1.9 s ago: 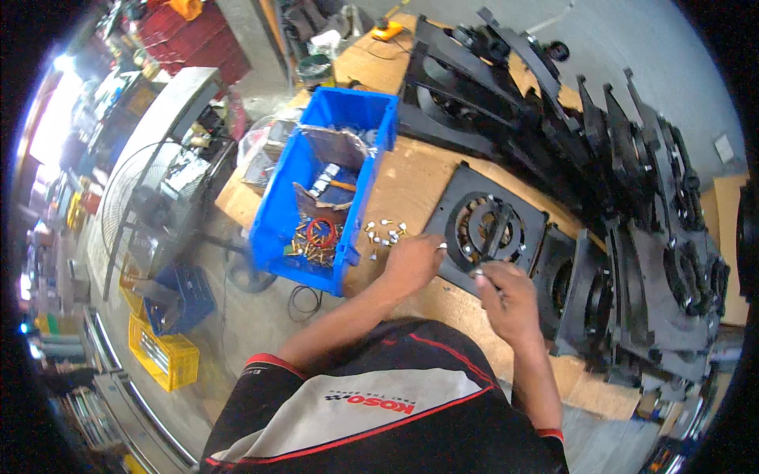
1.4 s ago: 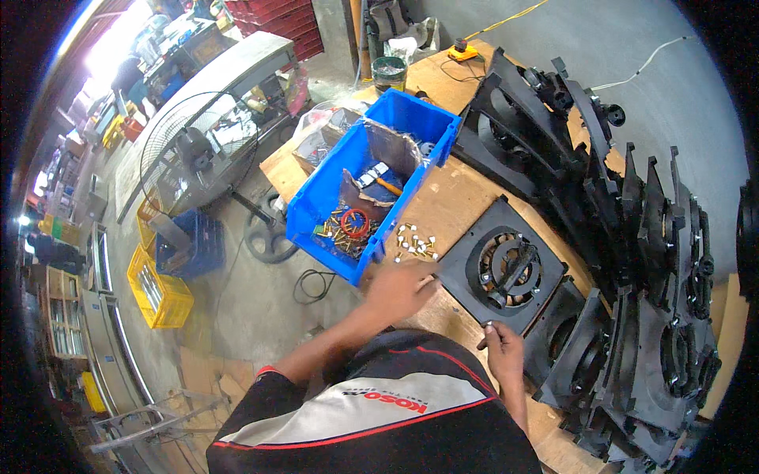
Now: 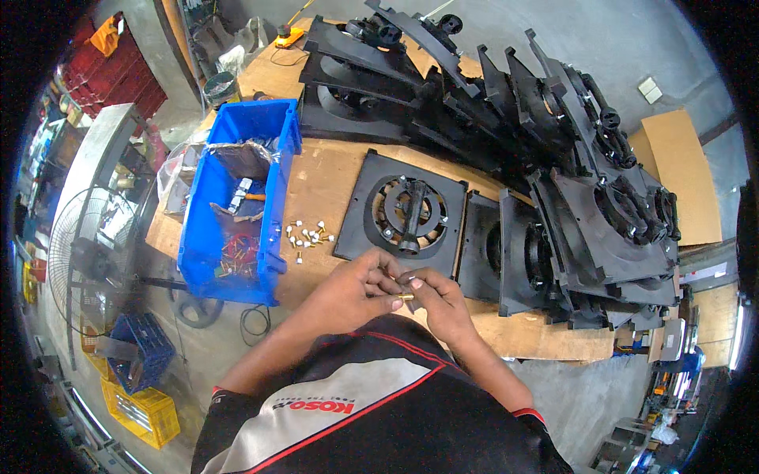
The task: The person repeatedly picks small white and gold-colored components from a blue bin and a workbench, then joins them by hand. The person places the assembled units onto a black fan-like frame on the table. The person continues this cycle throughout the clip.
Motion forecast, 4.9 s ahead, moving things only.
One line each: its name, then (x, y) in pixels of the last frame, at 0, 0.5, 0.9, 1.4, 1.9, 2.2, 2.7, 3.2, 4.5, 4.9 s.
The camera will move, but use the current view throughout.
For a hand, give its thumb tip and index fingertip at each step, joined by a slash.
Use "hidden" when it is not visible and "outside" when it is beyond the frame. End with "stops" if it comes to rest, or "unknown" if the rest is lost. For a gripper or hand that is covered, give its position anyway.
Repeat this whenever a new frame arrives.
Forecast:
roll of white thread seal tape: (415, 284) (409, 270) (420, 263) (418, 266) (418, 266) (421, 267) (415, 272) (423, 273) (432, 282) (432, 278)
small brass fitting: (402, 296) (397, 286) (397, 282) (397, 277) (398, 271) (387, 279) (398, 285) hidden (398, 305) (400, 301)
left hand: (399, 305)/(396, 274) (389, 289)/(394, 274) (388, 291)/(409, 283) (387, 275)/(398, 268) (384, 270)/(393, 264) (376, 273)/(386, 268) (384, 280)/(388, 268) (392, 288)/(390, 277) (391, 308)/(396, 295) (395, 306)/(399, 294)
right hand: (410, 283)/(399, 280) (398, 298)/(394, 274) (403, 294)/(402, 267) (399, 285)/(404, 257) (398, 286)/(402, 254) (401, 285)/(400, 270) (410, 284)/(402, 277) (397, 301)/(401, 277) (408, 313)/(407, 297) (412, 312)/(407, 292)

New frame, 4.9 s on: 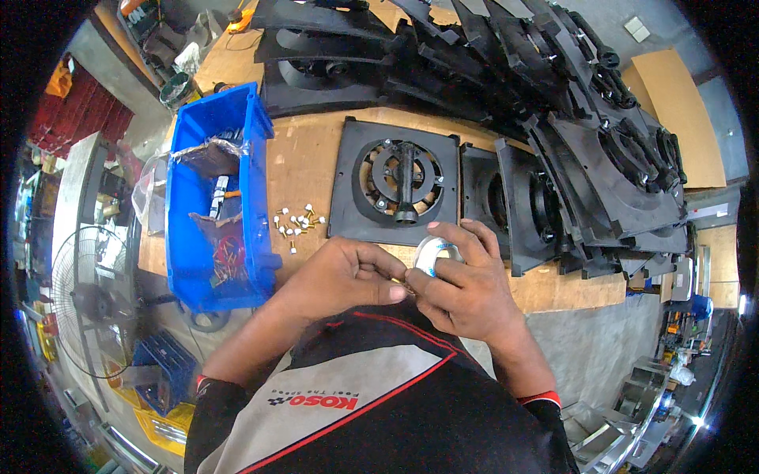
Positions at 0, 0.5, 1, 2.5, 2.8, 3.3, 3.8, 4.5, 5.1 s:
roll of white thread seal tape: (436, 256) (440, 252) (439, 259) (428, 249) (406, 250) (410, 249) (410, 252) (436, 248) (439, 254)
small brass fitting: (404, 286) (404, 283) (407, 285) (396, 244) (387, 226) (394, 224) (409, 231) (407, 255) (405, 257)
left hand: (400, 292)/(402, 277) (401, 291)/(397, 277) (401, 291)/(405, 275) (395, 255)/(378, 242) (389, 235)/(367, 231) (397, 236)/(385, 217) (405, 254)/(405, 231) (403, 263)/(399, 264) (404, 271)/(394, 256)
right hand: (419, 296)/(410, 276) (422, 292)/(414, 272) (419, 298)/(413, 282) (409, 270)/(410, 231) (404, 260)/(406, 222) (402, 250)/(397, 240) (411, 240)/(400, 241) (414, 267)/(411, 244) (413, 271)/(412, 250)

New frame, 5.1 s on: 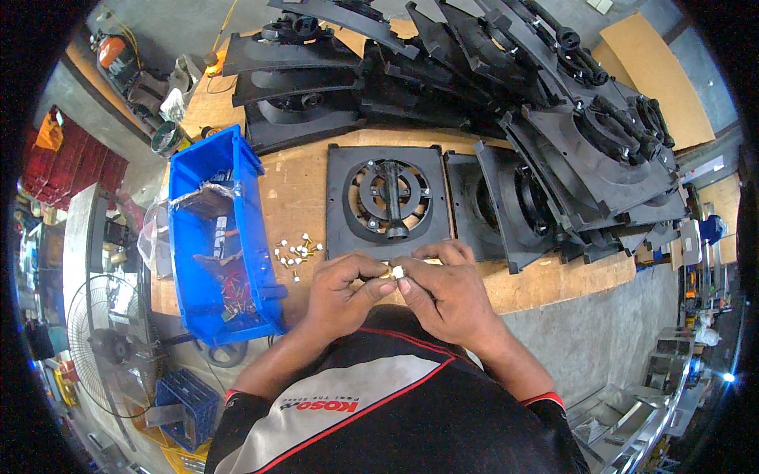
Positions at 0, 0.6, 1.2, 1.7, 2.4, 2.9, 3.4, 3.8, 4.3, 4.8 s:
roll of white thread seal tape: (425, 265) (419, 272) (418, 263) (416, 282) (417, 269) (417, 280) (417, 275) (413, 275) (417, 272) (410, 271)
small brass fitting: (394, 273) (391, 269) (390, 282) (389, 267) (389, 285) (393, 279) (393, 282) (382, 295) (386, 301) (383, 282)
left hand: (394, 285)/(384, 273) (390, 280)/(379, 265) (382, 284)/(389, 250) (390, 280)/(383, 262) (385, 280)/(394, 296) (391, 294)/(384, 284) (388, 297)/(387, 271) (380, 310)/(388, 261) (383, 315)/(390, 272) (381, 292)/(391, 265)
right hand: (402, 284)/(400, 265) (401, 283)/(401, 264) (398, 293)/(395, 270) (410, 288)/(410, 268) (399, 295)/(400, 280) (399, 292)/(400, 277) (399, 298)/(401, 282) (387, 311)/(391, 292) (392, 315)/(395, 291) (395, 289)/(402, 282)

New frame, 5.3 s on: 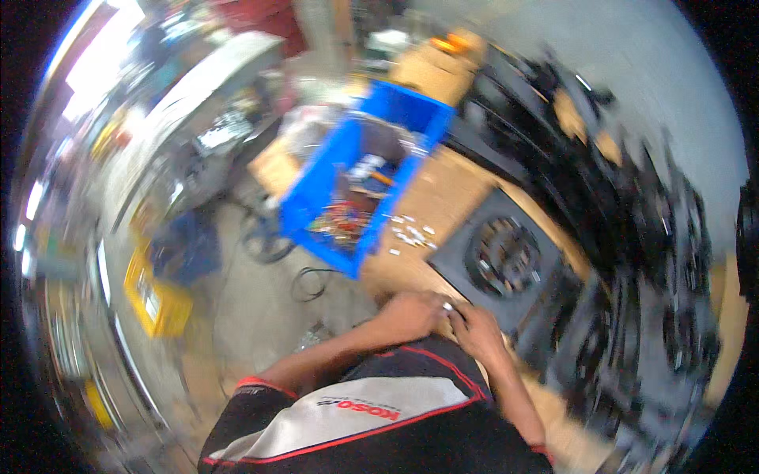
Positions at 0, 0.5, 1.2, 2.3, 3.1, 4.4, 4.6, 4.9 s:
small brass fitting: (447, 306) (427, 288) (419, 263) stops
left hand: (441, 311)/(447, 301) (418, 294)/(418, 285) (384, 283)/(383, 268) (342, 225)/(335, 221) (335, 214)/(333, 211) (347, 215)/(337, 199) (341, 227)/(333, 211) (417, 283)/(414, 257)
right hand: (452, 314)/(455, 310) (437, 325)/(438, 324) (472, 339)/(470, 339) (476, 342)/(474, 341) (470, 342)/(468, 340) (473, 335)/(474, 337) (472, 333)/(472, 334) (482, 326)/(478, 327)

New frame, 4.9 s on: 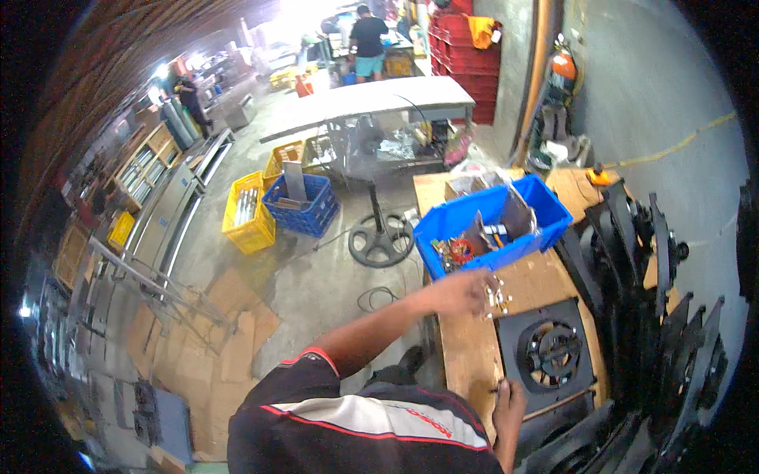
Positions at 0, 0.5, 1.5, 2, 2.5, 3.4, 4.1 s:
roll of white thread seal tape: hidden (502, 365) (520, 362) (533, 363) (547, 366) (511, 380) (501, 384)
small brass fitting: hidden (484, 374) (506, 369) (513, 366) (528, 375) (511, 363) (507, 368)
left hand: (480, 309)/(488, 292) (477, 379)/(492, 358) (495, 371)/(508, 360) (509, 373)/(520, 357) (517, 381)/(527, 368) (506, 365)/(508, 357) (500, 371)/(504, 365)
right hand: (501, 384)/(497, 385) (495, 373)/(493, 366) (503, 375)/(510, 358) (508, 375)/(520, 358) (514, 378)/(536, 358) (502, 381)/(508, 368) (507, 368)/(495, 370)

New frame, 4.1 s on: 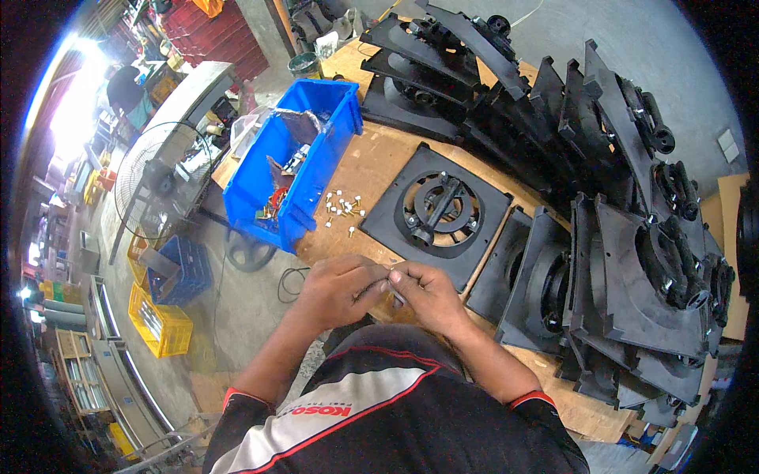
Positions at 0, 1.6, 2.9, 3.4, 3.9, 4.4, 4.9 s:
roll of white thread seal tape: (400, 293) (399, 287) (404, 282) (401, 284) (396, 283) (400, 283) (412, 279)
small brass fitting: (389, 276) (382, 276) (381, 269) (380, 279) (376, 273) (375, 265) (391, 273)
left hand: (383, 285)/(380, 277) (373, 283)/(374, 269) (375, 280)/(375, 265) (369, 274)/(380, 292) (373, 280)/(374, 279) (375, 278)/(368, 269) (384, 292)/(380, 276)
right hand: (389, 276)/(383, 283) (384, 287)/(382, 285) (388, 280)/(386, 277) (387, 285)/(386, 273) (385, 291)/(384, 273) (391, 287)/(390, 280) (394, 280)/(398, 277)

